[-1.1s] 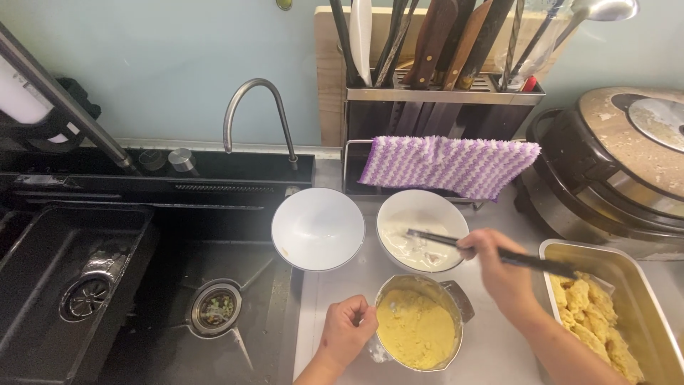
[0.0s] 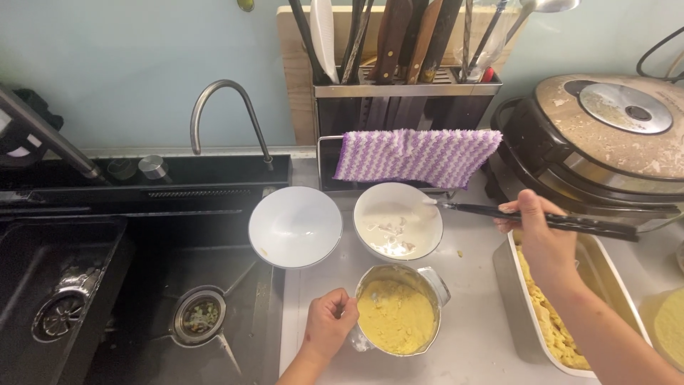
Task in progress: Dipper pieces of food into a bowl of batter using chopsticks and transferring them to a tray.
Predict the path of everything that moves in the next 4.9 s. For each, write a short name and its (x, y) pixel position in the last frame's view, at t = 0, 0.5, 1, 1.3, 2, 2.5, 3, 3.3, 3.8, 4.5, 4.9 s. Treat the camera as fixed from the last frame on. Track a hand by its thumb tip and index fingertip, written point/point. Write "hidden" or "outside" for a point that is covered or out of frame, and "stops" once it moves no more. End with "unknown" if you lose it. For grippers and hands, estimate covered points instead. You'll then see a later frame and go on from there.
pair of black chopsticks: (537, 218) (501, 280) (478, 175) (401, 179) stops
battered piece of food: (427, 207) (387, 301) (382, 310) (382, 310) hidden hidden hidden hidden hidden hidden hidden
right hand: (529, 193)/(508, 209) (477, 261)/(469, 279) (444, 160)/(445, 185) (390, 168)/(400, 188) (384, 338)/(380, 334) (381, 329)/(367, 295) (382, 329)/(366, 302) (382, 327)/(367, 297) (380, 331)/(366, 301) (381, 327)/(369, 302) (380, 326)/(367, 299)

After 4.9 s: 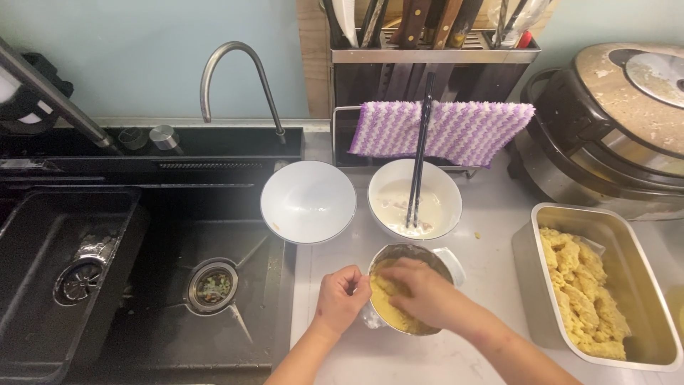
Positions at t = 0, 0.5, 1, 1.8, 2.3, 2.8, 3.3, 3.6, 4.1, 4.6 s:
pair of black chopsticks: (420, 154) (420, 154) (420, 154) (420, 154) (424, 154) (461, 192) (502, 191) (506, 204) (514, 202) (497, 199)
battered piece of food: hidden hidden hidden hidden hidden hidden (391, 194) (405, 205) (400, 198) (390, 193)
right hand: (394, 302)/(380, 276) (394, 297)/(383, 277) (422, 288)/(408, 263) (567, 199)/(546, 190) (415, 142)/(423, 155) (432, 197)/(433, 195) (531, 164)/(499, 186) (517, 176)/(493, 199) (520, 182)/(499, 192) (505, 173)/(480, 195)

